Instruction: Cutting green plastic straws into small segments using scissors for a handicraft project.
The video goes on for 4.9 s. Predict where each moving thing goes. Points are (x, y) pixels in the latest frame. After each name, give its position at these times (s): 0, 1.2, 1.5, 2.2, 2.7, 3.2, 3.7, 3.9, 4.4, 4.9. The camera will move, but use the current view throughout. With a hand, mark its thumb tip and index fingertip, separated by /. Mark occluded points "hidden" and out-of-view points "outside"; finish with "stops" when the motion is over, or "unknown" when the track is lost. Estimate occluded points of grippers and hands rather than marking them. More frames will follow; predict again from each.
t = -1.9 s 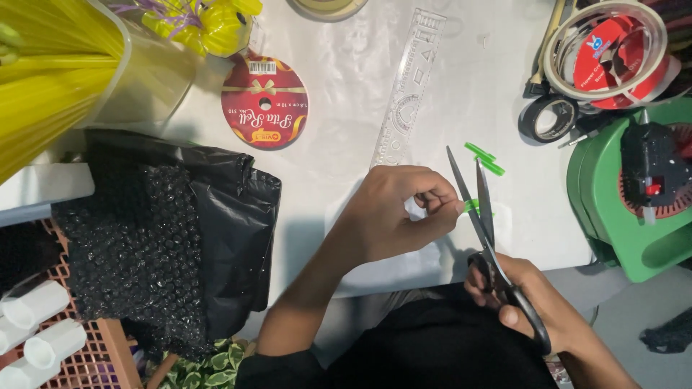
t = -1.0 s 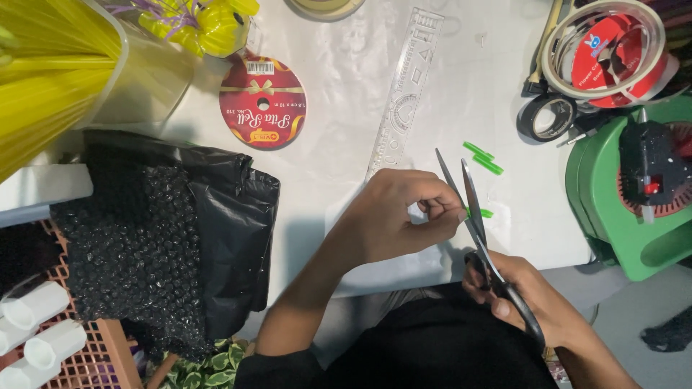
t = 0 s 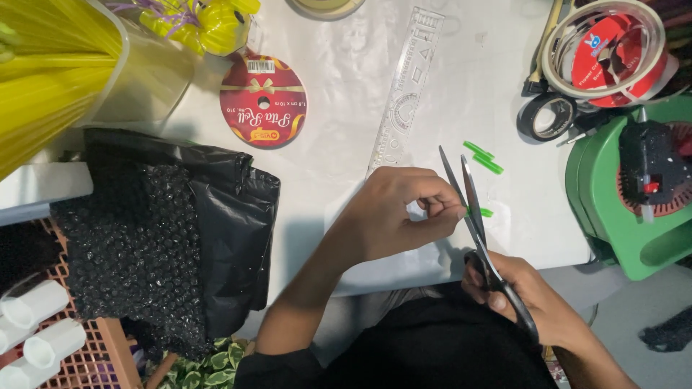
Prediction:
black-handled scissors: (483, 250) (487, 234) (455, 257) (439, 240) stops
green straw segment: (466, 211) (405, 132) (410, 127) (459, 166) (472, 202) (473, 202) (464, 208) (464, 208) (473, 205) (441, 173)
left hand: (457, 215)/(449, 223) (396, 136)/(399, 140) (397, 130)/(407, 112) (451, 167)/(454, 166) (463, 201)/(465, 200) (470, 188)/(470, 194) (459, 185)/(455, 197) (453, 187)/(457, 196) (466, 190)/(464, 200) (429, 156)/(432, 165)
right hand: (490, 291)/(488, 293) (494, 272)/(500, 255) (483, 270)/(495, 250) (471, 255)/(475, 231) (481, 201)/(480, 196) (484, 191)/(485, 200) (472, 195)/(474, 198) (472, 192)/(475, 194) (478, 186)/(480, 197) (484, 249)/(465, 246)

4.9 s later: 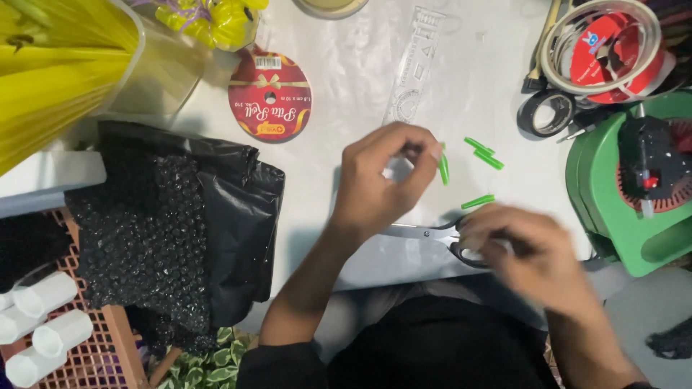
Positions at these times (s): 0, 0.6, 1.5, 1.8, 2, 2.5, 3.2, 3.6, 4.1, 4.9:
green straw segment: (443, 164) (436, 141) (438, 145) (431, 137) (403, 127) (382, 105) (455, 154) (469, 147) (468, 155) (530, 170)
left hand: (432, 147)/(434, 156) (428, 127)/(430, 137) (431, 134)/(437, 131) (419, 124)/(424, 120) (394, 112)/(396, 108) (376, 98)/(371, 86) (449, 148)/(440, 128) (456, 154)/(458, 143) (453, 159)/(457, 140) (468, 178)/(468, 162)
right hand: (486, 242)/(467, 239) (318, 344)/(328, 346) unknown

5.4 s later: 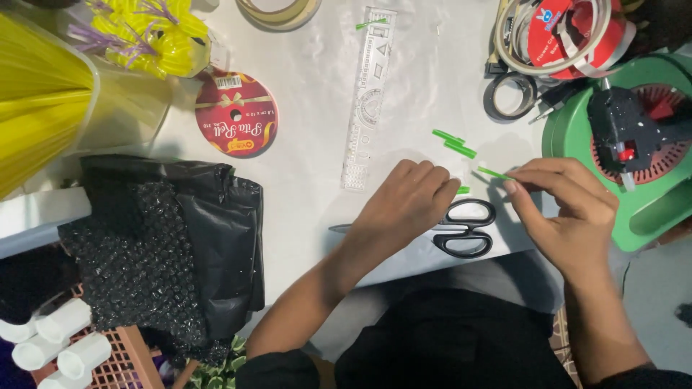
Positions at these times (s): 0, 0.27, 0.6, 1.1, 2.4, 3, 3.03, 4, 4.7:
black-handled scissors: (422, 228) (422, 228) (422, 228) (422, 228) (422, 228) (440, 242) (451, 244) (454, 229) (453, 226)
green straw segment: (496, 174) (477, 140) (456, 134) stops
green straw segment: (460, 190) (455, 198) (459, 193) (448, 165) (400, 136) (359, 126) (357, 125) (426, 164) (435, 171)
left hand: (427, 176)/(435, 201) (431, 173)/(433, 197) (436, 183)/(447, 189) (441, 181)/(444, 168) (396, 147)/(398, 155) (357, 137)/(365, 138) (355, 138)/(361, 140) (415, 176)/(409, 190) (427, 185)/(418, 198)
right hand: (506, 177)/(511, 176) (490, 144)/(494, 139) (484, 150)/(492, 133) (457, 154)/(459, 153) (436, 201)/(440, 177) (483, 275)/(477, 236) (494, 276)/(485, 238) (448, 285)/(448, 277) (446, 277)/(441, 273)

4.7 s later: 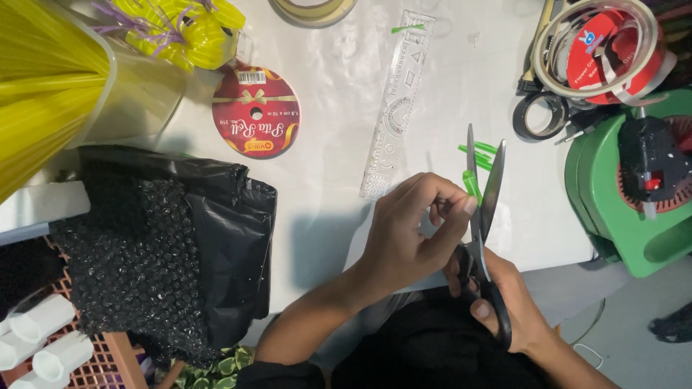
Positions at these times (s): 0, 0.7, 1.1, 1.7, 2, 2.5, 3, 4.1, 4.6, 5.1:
green straw segment: (472, 187) (471, 190) (472, 191) (468, 196) (474, 201) (474, 202) (476, 209) (474, 222) (472, 226) (470, 226)
left hand: (468, 203)/(457, 215) (467, 204)/(456, 217) (468, 207)/(454, 219) (461, 202)/(452, 214) (468, 210)/(457, 221) (468, 211)/(458, 221) (468, 216)/(455, 229) (465, 228)/(455, 234) (461, 232)/(450, 237) (466, 233)/(450, 239)

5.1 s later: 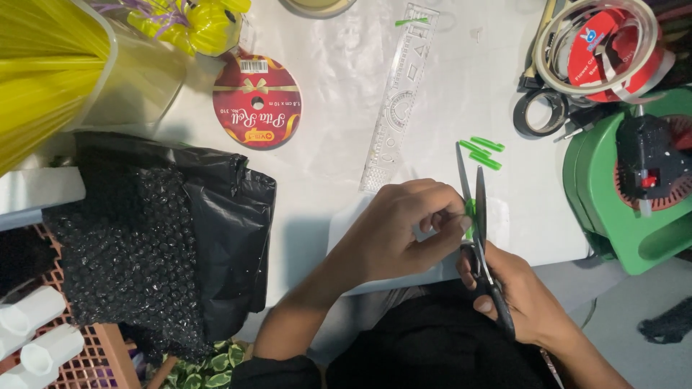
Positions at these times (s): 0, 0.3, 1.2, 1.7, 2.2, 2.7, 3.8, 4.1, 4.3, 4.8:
black-handled scissors: (479, 245) (483, 233) (483, 238) (483, 238) (482, 239) (480, 240) (509, 260) (504, 261) (501, 259) (495, 259)
green straw segment: (470, 217) (482, 204) (477, 214) (475, 215) (471, 217) (467, 220) (461, 204) (471, 224) (470, 229) (465, 236)
left hand: (466, 224)/(450, 230) (473, 204)/(468, 215) (468, 209)/(461, 224) (468, 210)/(460, 223) (467, 213)/(454, 224) (464, 214)/(452, 226) (450, 197)/(439, 216) (465, 219)/(447, 229) (465, 226)/(449, 235) (465, 230)/(447, 238)
right hand: (482, 295)/(469, 285) (481, 286)/(463, 278) (483, 292)/(466, 281) (485, 289)/(467, 277) (485, 289)/(468, 277) (486, 291)/(475, 282) (521, 311)/(485, 296) (523, 312)/(499, 300) (525, 313)/(498, 301) (522, 311)/(492, 301)

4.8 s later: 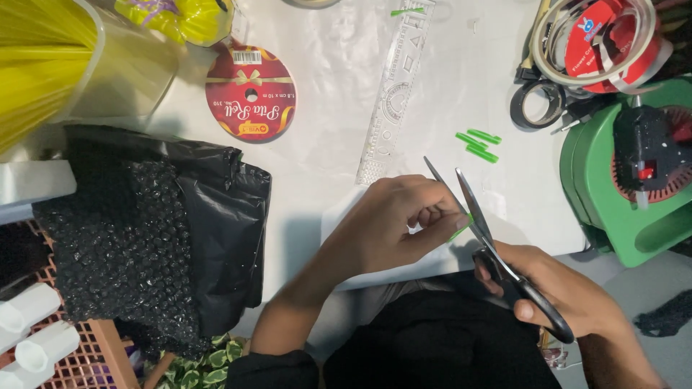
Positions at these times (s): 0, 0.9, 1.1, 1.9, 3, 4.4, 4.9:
black-handled scissors: (492, 251) (486, 247) (487, 247) (488, 245) (440, 226) (424, 221) (424, 221)
green straw segment: (462, 227) (451, 224) (451, 224) (456, 214) (455, 181) (411, 150) (416, 151)
left hand: (461, 221)/(443, 229) (455, 218)/(443, 219) (457, 219)/(445, 218) (453, 210)/(437, 217) (445, 177)/(442, 191) (399, 148)/(403, 164) (404, 148)/(408, 166)
right hand: (518, 302)/(489, 293) (513, 293)/(496, 293) (512, 294)/(495, 292) (513, 292)/(493, 290) (462, 247)/(471, 206) (411, 0)/(409, 4) unknown

